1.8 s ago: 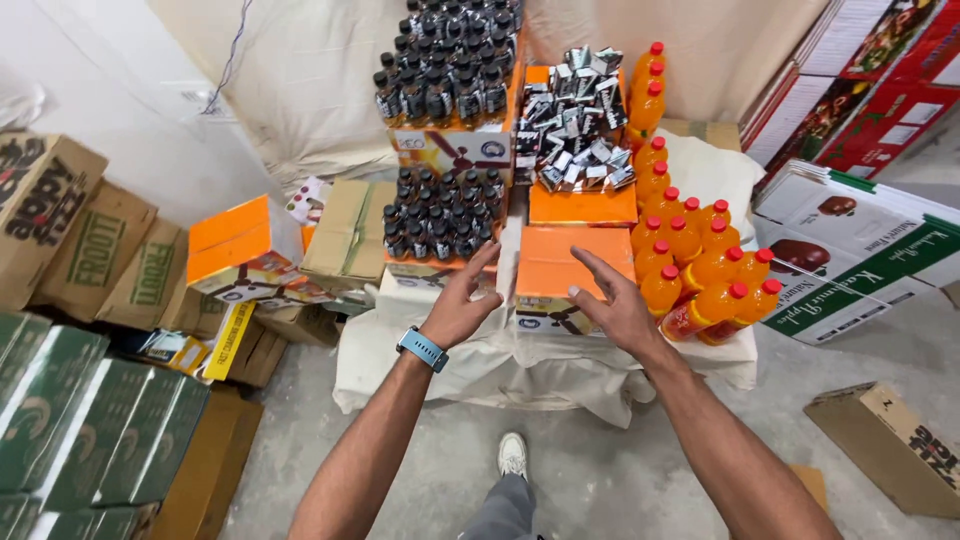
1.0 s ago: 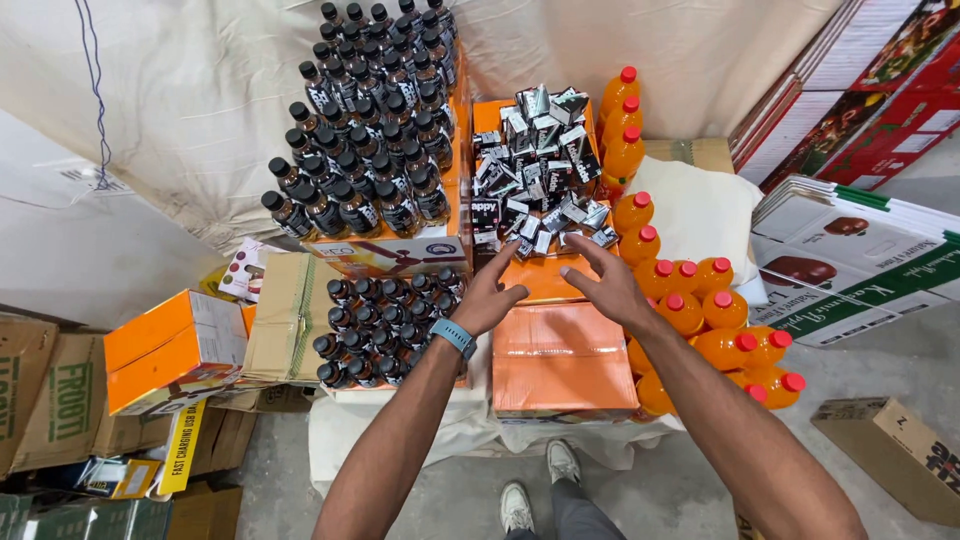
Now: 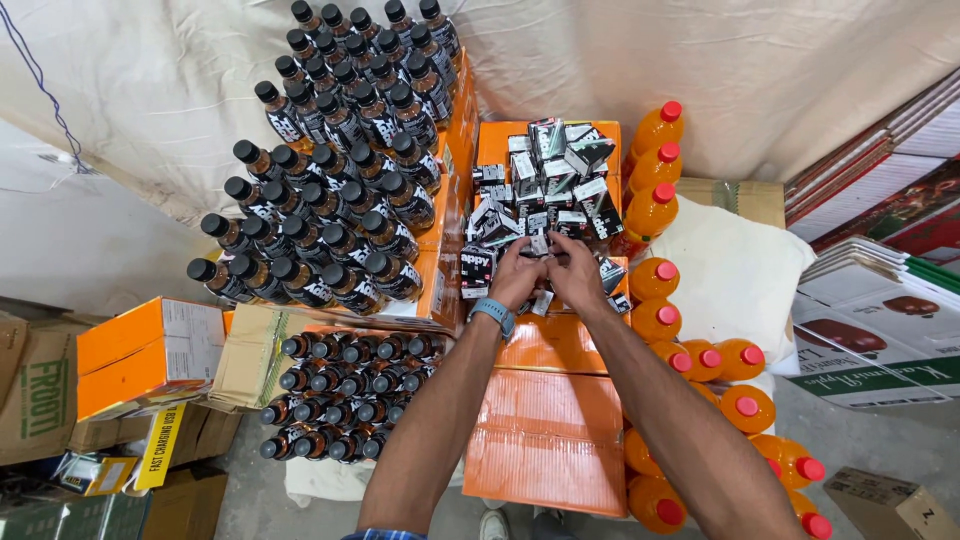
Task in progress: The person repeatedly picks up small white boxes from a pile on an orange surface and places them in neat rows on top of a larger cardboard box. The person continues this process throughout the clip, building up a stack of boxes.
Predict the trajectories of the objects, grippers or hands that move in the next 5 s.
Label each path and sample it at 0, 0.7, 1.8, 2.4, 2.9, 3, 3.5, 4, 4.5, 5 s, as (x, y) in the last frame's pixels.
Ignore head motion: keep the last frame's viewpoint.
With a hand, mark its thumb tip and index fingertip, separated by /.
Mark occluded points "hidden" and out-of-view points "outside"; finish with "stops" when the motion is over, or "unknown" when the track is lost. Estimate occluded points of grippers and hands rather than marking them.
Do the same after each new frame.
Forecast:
small black-and-white Appy drink carton: (538, 246) (562, 260) (521, 333) (368, 455) outside outside outside outside outside hidden
left hand: (547, 273)/(530, 242) (572, 308)/(550, 253) (516, 340)/(516, 309) (364, 455)/(353, 434) outside outside outside outside unknown
right hand: (549, 261)/(550, 233) (552, 272)/(573, 242) (529, 349)/(518, 311) (374, 469)/(350, 433) outside outside outside outside unknown

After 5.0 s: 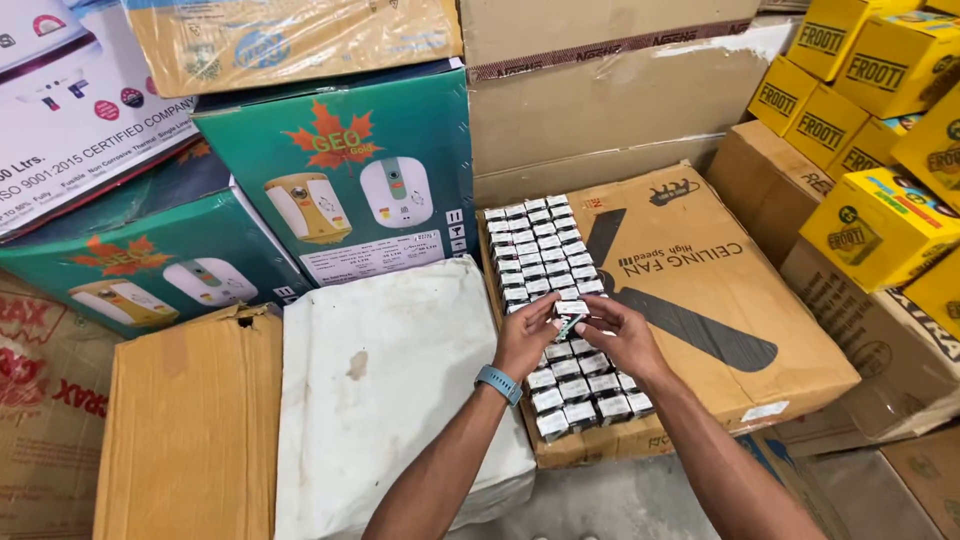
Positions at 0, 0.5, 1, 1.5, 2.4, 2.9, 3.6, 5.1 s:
small black-and-white Appy drink carton: (570, 316) (528, 252) (498, 222) (502, 224) (502, 224) (502, 224) hidden hidden
left hand: (562, 324)/(558, 291) (523, 262)/(513, 245) (506, 234)/(486, 214) (501, 237)/(483, 213) (529, 345)/(538, 308) (713, 500)/(751, 457) unknown
right hand: (577, 331)/(583, 296) (536, 262)/(537, 238) (507, 230)/(507, 209) (523, 224)/(525, 203) (602, 349)/(621, 317) outside/(840, 525) unknown

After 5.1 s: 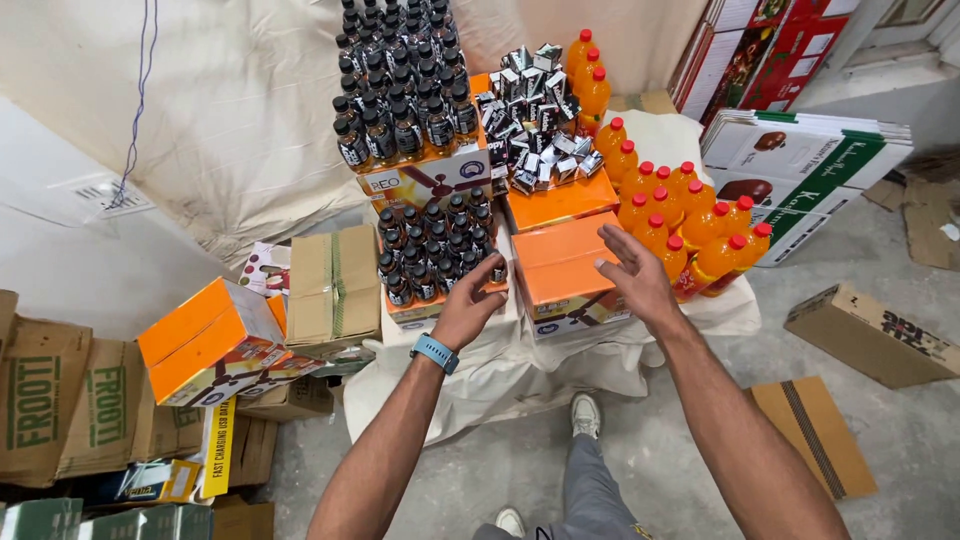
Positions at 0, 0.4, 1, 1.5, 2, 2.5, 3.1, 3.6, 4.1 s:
small black-and-white Appy drink carton: (545, 174) (545, 174) (545, 174) (547, 176) (546, 200) (554, 203) (542, 173) (442, 243) outside
left hand: (507, 297)/(503, 255) (528, 228)/(518, 197) (549, 206)/(534, 191) (551, 215)/(538, 207) (554, 221)/(528, 220) (567, 213)/(553, 197) (541, 189)/(524, 168) (443, 256)/(417, 239) outside
right hand: (596, 265)/(604, 224) (587, 193)/(587, 161) (565, 183)/(562, 169) (551, 184)/(548, 169) (555, 204)/(550, 188) (563, 210)/(557, 190) (556, 186)/(548, 161) (458, 243)/(440, 217) outside/(245, 517)

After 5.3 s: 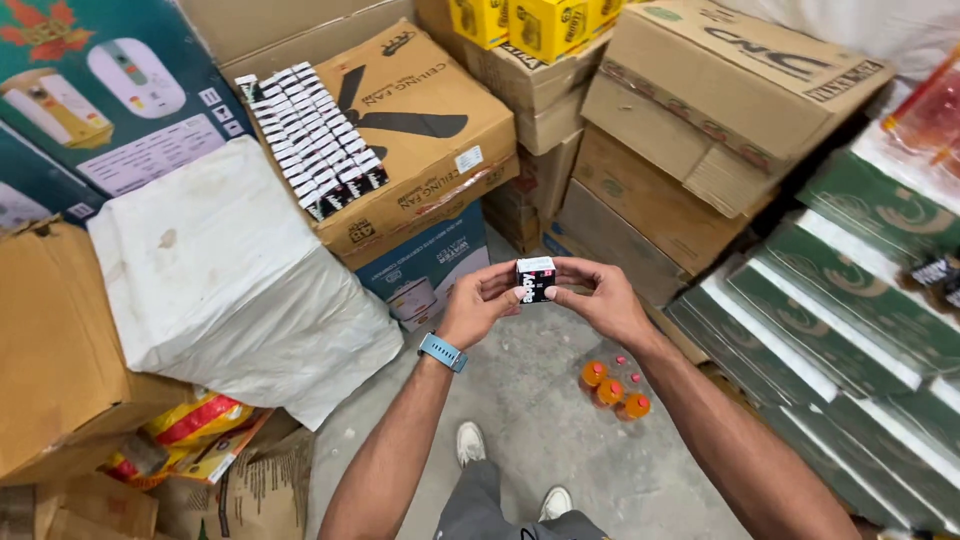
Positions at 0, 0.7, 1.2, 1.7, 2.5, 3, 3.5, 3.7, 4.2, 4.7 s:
small black-and-white Appy drink carton: (535, 279) (392, 215) (345, 169) (302, 121) (279, 100) stops
left hand: (526, 292)/(519, 261) (375, 216)/(367, 200) (323, 164)/(312, 149) (286, 97)/(270, 101) (280, 73)/(263, 91) (284, 84)/(266, 85) (294, 105)/(289, 85) (304, 112)/(307, 88) (374, 171)/(395, 140) (483, 313)/(530, 291)
right hand: (545, 295)/(545, 259) (387, 210)/(384, 187) (338, 162)/(338, 140) (304, 115)/(299, 97) (284, 92)/(277, 77) (299, 83)/(293, 74) (328, 98)/(329, 86) (345, 114)/(352, 98) (414, 181)/(434, 156) (524, 359)/(568, 339)

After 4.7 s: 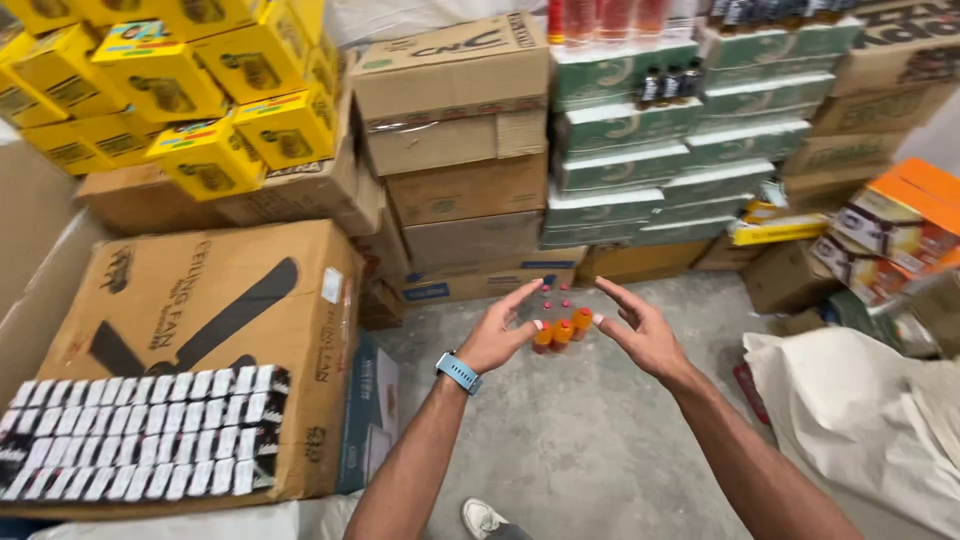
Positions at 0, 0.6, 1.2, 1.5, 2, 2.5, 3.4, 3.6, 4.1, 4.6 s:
left hand: (539, 328)/(543, 281) outside outside outside outside outside outside outside outside outside
right hand: (594, 322)/(596, 280) outside outside outside outside outside outside outside outside outside

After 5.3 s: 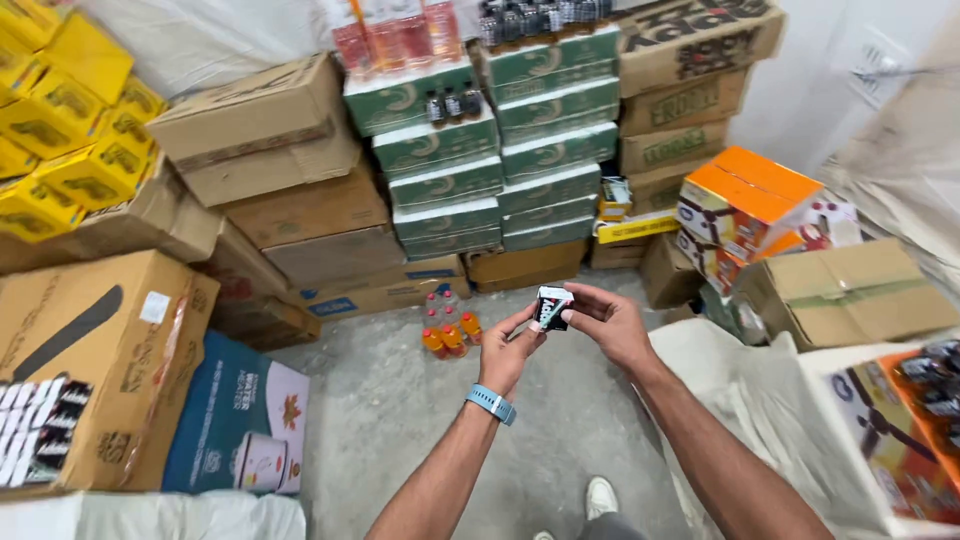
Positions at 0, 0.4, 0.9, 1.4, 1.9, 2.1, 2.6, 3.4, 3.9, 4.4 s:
small black-and-white Appy drink carton: (552, 307) (380, 291) (232, 310) (105, 363) outside outside outside outside outside outside
left hand: (540, 325)/(534, 302) (381, 310)/(370, 296) (241, 328)/(226, 324) (123, 380)/(108, 381) (1, 420)/outside outside outside outside outside outside
right hand: (560, 318)/(563, 284) (391, 297)/(382, 267) (244, 308)/(224, 289) (113, 358)/(89, 344) (14, 401)/outside outside outside outside outside outside

